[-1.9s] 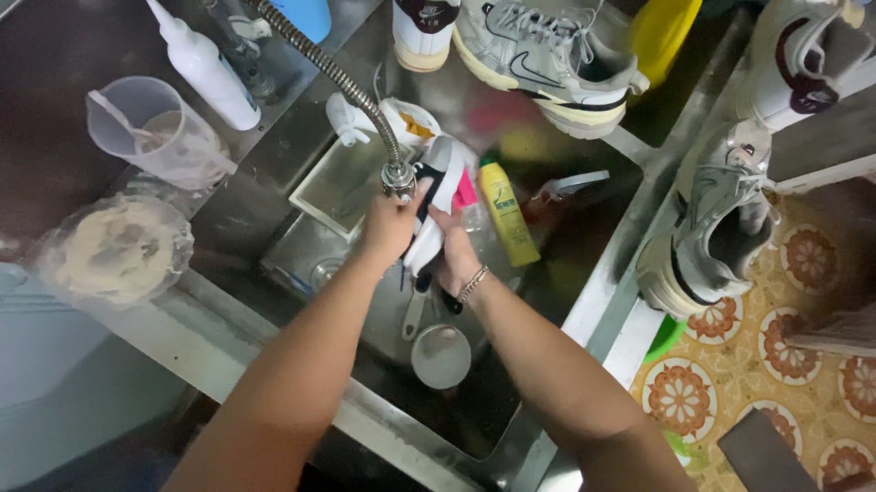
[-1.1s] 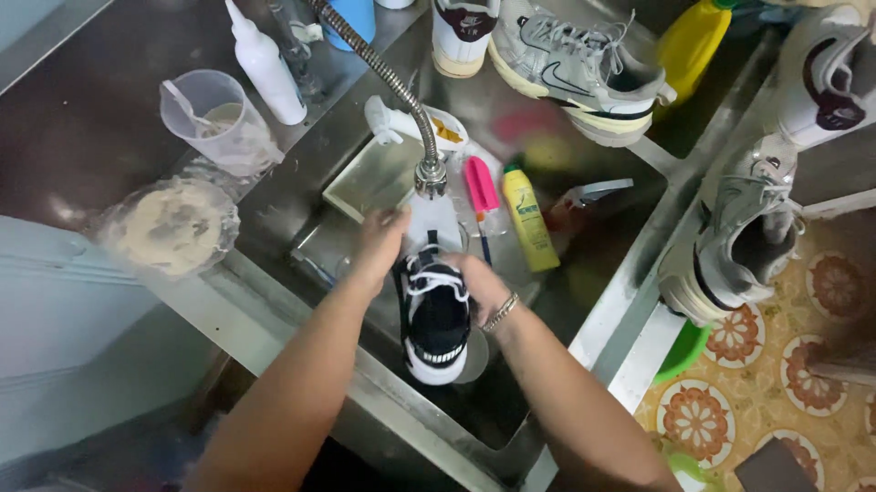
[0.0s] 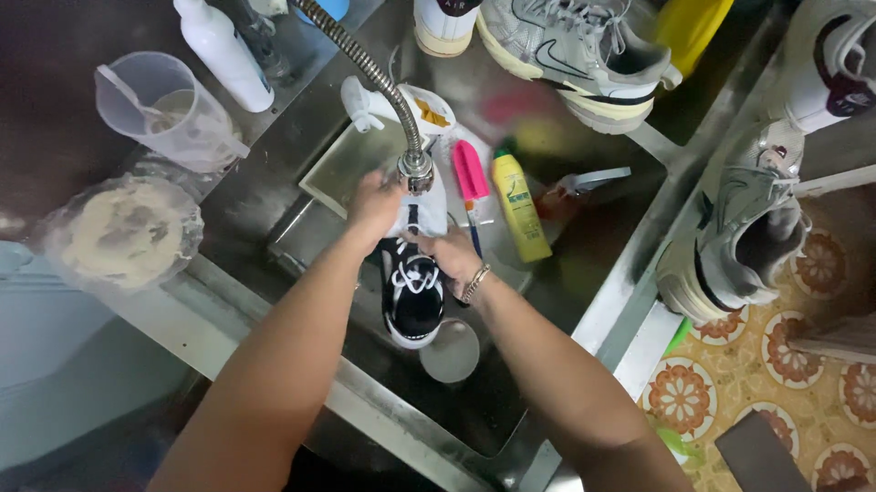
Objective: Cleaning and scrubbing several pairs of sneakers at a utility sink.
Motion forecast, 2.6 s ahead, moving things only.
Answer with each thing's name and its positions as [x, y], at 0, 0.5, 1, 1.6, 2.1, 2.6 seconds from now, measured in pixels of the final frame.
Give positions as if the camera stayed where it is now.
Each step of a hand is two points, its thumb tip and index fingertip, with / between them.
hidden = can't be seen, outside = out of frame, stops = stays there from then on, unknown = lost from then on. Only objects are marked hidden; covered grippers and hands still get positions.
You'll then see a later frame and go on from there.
black and white sneaker: [415, 262] [416, 239] [417, 229] [477, 189] [405, 269] [432, 318]
left hand: [406, 182]/[400, 183] [409, 176]/[407, 169] [410, 172]/[413, 169] [429, 205]/[454, 215] [398, 211]/[418, 222] [373, 211]/[372, 217]
right hand: [407, 239]/[411, 222] [407, 223]/[417, 208] [411, 216]/[421, 197] [477, 177]/[515, 167] [427, 298]/[477, 261] [476, 429]/[494, 333]

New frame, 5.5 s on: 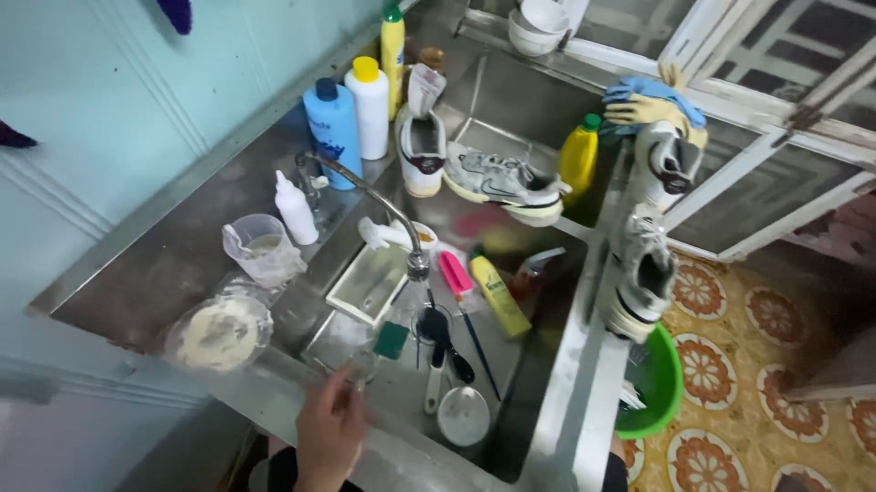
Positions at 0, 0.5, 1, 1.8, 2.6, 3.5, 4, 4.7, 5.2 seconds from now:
white sneaker with maroon swoosh: [422, 141] [405, 132] [413, 141] [476, 285] [441, 362] [371, 223] [308, 193] [206, 171] [165, 182]
left hand: [359, 388]/[351, 369] [351, 410]/[349, 400] [330, 429]/[329, 413] [386, 380]/[372, 356] [389, 362]/[406, 337] [310, 370]/[299, 394] [303, 369]/[293, 394] [301, 366]/[292, 390] [300, 363]/[294, 386]

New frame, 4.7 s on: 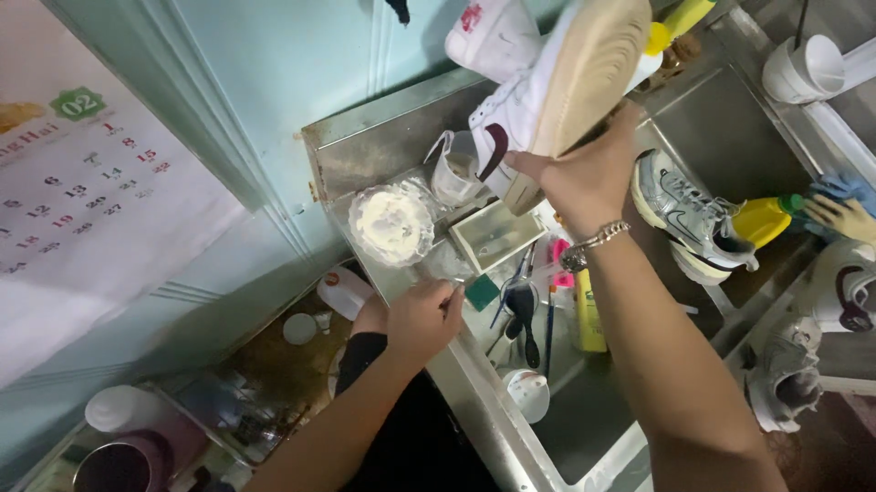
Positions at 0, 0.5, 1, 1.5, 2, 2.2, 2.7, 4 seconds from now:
white sneaker with maroon swoosh: [561, 89] [527, 78] [551, 95] [727, 335] [575, 319] [547, 296] [514, 291] [551, 292]
right hand: [510, 156]/[594, 101] [497, 144]/[581, 78] [504, 147]/[593, 96] [724, 359]/[694, 318] [605, 313]/[575, 303] [575, 289]/[551, 280] [514, 288]/[518, 279] [580, 265]/[573, 249]

